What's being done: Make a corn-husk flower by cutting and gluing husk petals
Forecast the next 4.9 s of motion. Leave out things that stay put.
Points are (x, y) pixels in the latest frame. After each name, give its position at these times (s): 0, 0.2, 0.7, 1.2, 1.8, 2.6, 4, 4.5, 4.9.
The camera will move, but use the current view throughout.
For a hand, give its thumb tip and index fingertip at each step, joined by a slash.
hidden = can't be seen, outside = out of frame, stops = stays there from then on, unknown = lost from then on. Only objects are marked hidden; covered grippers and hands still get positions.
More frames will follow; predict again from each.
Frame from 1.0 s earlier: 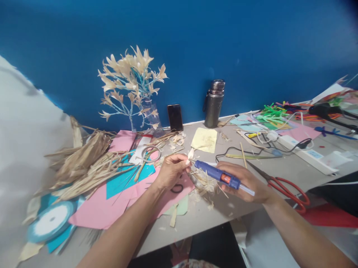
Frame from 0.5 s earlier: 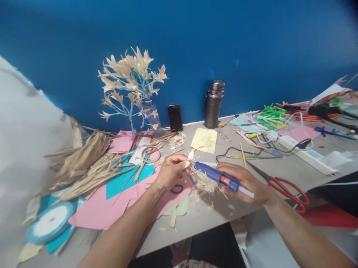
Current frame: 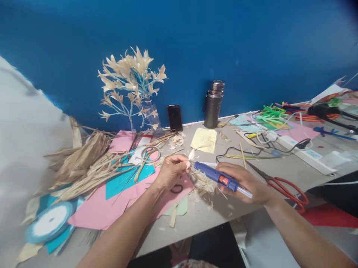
blue hot glue gun: (215, 175) (215, 175) (215, 175) (215, 175) (214, 155) (211, 156) (208, 152) stops
corn-husk flower bud on a thin stem: (190, 160) (190, 159) (190, 159) (190, 158) (188, 154) (186, 152) (194, 158) stops
right hand: (219, 189)/(215, 180) (220, 189)/(215, 179) (219, 189)/(215, 179) (220, 188)/(217, 179) (219, 161)/(219, 157) (215, 162)/(212, 156) (199, 161)/(199, 165) (198, 161)/(198, 164) (194, 163)/(198, 163)

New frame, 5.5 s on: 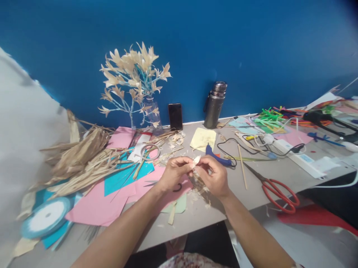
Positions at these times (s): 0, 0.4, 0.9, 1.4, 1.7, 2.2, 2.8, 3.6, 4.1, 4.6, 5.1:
corn-husk flower bud on a thin stem: (196, 160) (196, 161) (198, 164) (196, 164) (196, 164) (197, 165) (196, 161) (197, 165) (198, 162) (191, 156) (186, 146)
left hand: (196, 165)/(195, 166) (195, 167)/(194, 168) (197, 168)/(195, 170) (196, 167)/(194, 169) (197, 167)/(195, 169) (195, 168)/(194, 167) (194, 164)/(191, 164) (198, 170)/(196, 169) (196, 167)/(193, 167) (190, 162)/(186, 160) (184, 153)/(181, 152)
right hand: (197, 167)/(197, 167) (199, 166)/(197, 169) (202, 166)/(198, 158) (200, 167)/(198, 166) (202, 167)/(197, 166) (201, 167)/(197, 170) (202, 168)/(202, 168) (201, 166)/(200, 168) (204, 161)/(203, 162) (219, 163)/(217, 166) (223, 170)/(222, 172)

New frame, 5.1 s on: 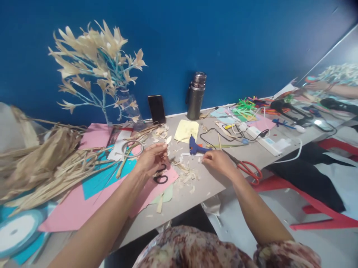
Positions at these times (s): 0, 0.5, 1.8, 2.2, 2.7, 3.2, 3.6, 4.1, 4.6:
blue hot glue gun: (195, 147) (194, 145) (186, 125) (187, 128) (188, 130) (197, 133) (196, 135) (197, 129) (197, 129)
corn-husk flower bud on a thin stem: (168, 141) (179, 136) (175, 130) (174, 130) (174, 130) (173, 125) (176, 126) (180, 130) (181, 132)
left hand: (167, 148)/(164, 148) (179, 137)/(176, 135) (175, 129)/(173, 133) (174, 131)/(172, 134) (174, 130)/(172, 133) (173, 128)/(170, 131) (175, 129)/(172, 132) (181, 133)/(177, 136) (181, 134)/(178, 137)
right hand: (205, 159)/(204, 161) (198, 153)/(197, 148) (191, 139)/(190, 145) (192, 140)/(191, 147) (191, 140)/(192, 148) (199, 141)/(197, 141) (200, 136)/(198, 135) (183, 125)/(185, 132) (183, 127)/(184, 134)

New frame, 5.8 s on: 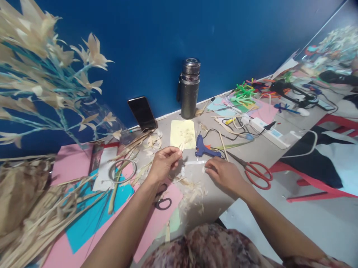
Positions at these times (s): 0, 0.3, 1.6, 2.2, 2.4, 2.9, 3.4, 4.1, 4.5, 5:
corn-husk flower bud on a thin stem: (181, 148) (181, 148) (187, 150) (187, 151) (187, 151) (187, 150) (188, 153) (188, 153) (189, 155) (189, 158)
small white scrap: (204, 170) (204, 171) (193, 158) (192, 157) (191, 157) (190, 157) (191, 160) (189, 161) (189, 162) (186, 164)
left hand: (184, 153)/(180, 155) (184, 153)/(180, 155) (189, 157)/(186, 160) (191, 157)/(187, 162) (190, 156)/(186, 162) (190, 155)/(186, 161) (193, 158)/(189, 163) (190, 157)/(187, 163) (191, 159)/(188, 164) (191, 163)/(188, 166)
right hand: (209, 169)/(207, 169) (209, 171)/(206, 170) (199, 152)/(197, 154) (197, 152)/(196, 154) (197, 152)/(196, 154) (196, 152)/(195, 156) (196, 152)/(195, 157) (192, 158)/(192, 161) (193, 159)/(193, 163) (192, 163)/(192, 166)

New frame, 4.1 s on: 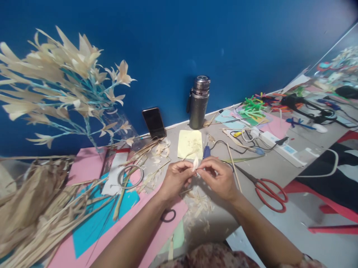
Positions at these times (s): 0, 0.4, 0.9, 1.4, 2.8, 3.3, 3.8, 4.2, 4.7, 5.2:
corn-husk flower bud on a thin stem: (196, 164) (197, 166) (197, 169) (198, 170) (202, 170) (201, 169) (200, 168) stops
small white scrap: (197, 172) (197, 174) (193, 175) (193, 176) (203, 177) (204, 175) (205, 173) hidden hidden hidden
left hand: (198, 168)/(194, 174) (199, 170)/(195, 175) (198, 174)/(195, 177) (199, 178)/(195, 179) (203, 177)/(204, 179) (204, 177)/(202, 179) (202, 176)/(196, 180) (202, 175)/(195, 178) (205, 177)/(199, 178) (203, 174)/(198, 179)
right hand: (199, 169)/(199, 172) (200, 171)/(200, 174) (200, 174)/(200, 177) (200, 175)/(200, 179) (202, 175)/(204, 176) (202, 174)/(203, 175) (207, 172)/(206, 174) stops

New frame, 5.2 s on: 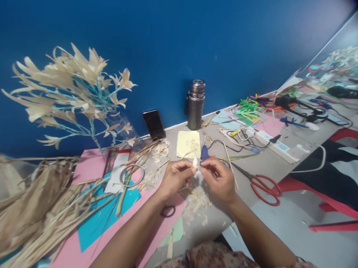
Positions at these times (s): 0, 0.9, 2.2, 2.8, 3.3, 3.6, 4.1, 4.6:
corn-husk flower bud on a thin stem: (195, 163) (202, 199) (149, 198) (152, 196) (154, 194) (153, 195) (139, 185) (136, 179)
left hand: (199, 169)/(195, 174) (205, 205)/(202, 208) (147, 213)/(147, 208) (148, 204)/(150, 205) (152, 201)/(154, 201) (153, 201)/(154, 203) (142, 192)/(140, 193) (138, 186)/(137, 187)
right hand: (202, 169)/(203, 169) (206, 194)/(205, 199) (168, 198)/(177, 206) (155, 195)/(159, 202) (155, 191)/(162, 198) (152, 195)/(161, 201) (172, 157)/(173, 160) (165, 157)/(165, 157)

